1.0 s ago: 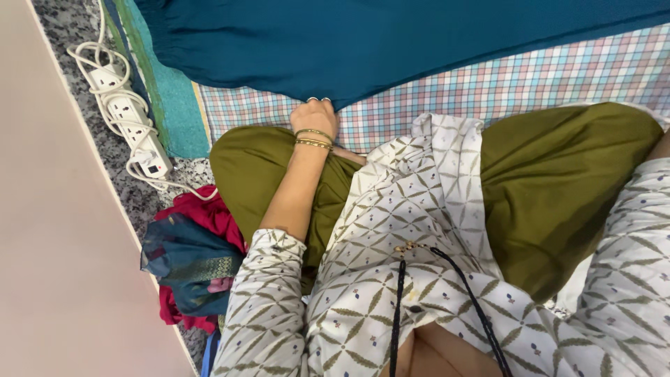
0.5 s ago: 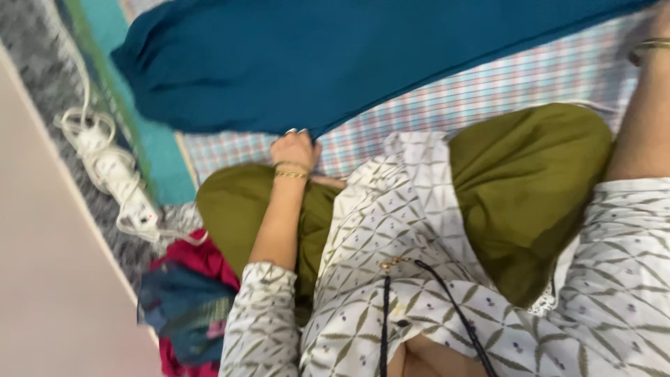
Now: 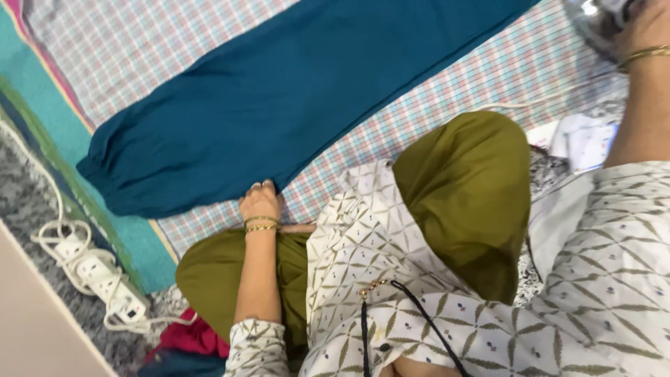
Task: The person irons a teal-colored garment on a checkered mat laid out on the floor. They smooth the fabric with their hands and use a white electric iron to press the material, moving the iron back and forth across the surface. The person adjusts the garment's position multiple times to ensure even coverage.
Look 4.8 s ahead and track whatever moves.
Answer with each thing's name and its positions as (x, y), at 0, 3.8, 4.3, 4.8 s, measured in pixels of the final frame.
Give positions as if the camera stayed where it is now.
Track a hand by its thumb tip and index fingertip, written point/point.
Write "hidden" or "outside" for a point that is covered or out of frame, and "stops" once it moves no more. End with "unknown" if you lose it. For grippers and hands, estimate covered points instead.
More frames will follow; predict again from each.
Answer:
white electric iron: (605, 23) hidden (446, 65) (470, 108)
teal garment: (309, 89) (295, 108) stops
left hand: (275, 194)/(268, 188) (303, 174)/(284, 139) (291, 203)/(280, 176) (295, 200)/(276, 196)

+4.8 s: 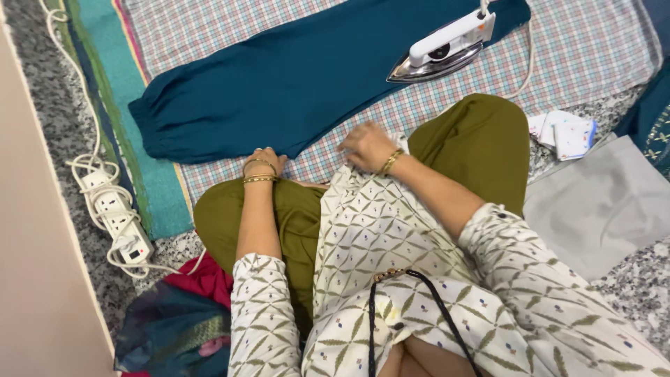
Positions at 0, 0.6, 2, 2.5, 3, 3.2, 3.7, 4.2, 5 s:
white electric iron: (444, 52) (444, 52) (419, 11) (393, 20) (362, 32) (334, 44) (299, 52) (279, 71) (218, 102)
teal garment: (314, 75) (314, 75) (314, 75) (290, 84) (291, 87) (288, 89) (270, 83) (242, 86) (209, 45)
left hand: (287, 155)/(270, 152) (324, 176)/(300, 168) (308, 135)/(296, 133) (297, 120)/(281, 112) (289, 123)/(290, 123) (288, 123)/(289, 126) (286, 125)/(286, 125) (288, 146)/(282, 144) (231, 120)/(206, 106)
right hand: (348, 153)/(343, 149) (325, 172)/(344, 156) (419, 8)/(436, 5) unknown

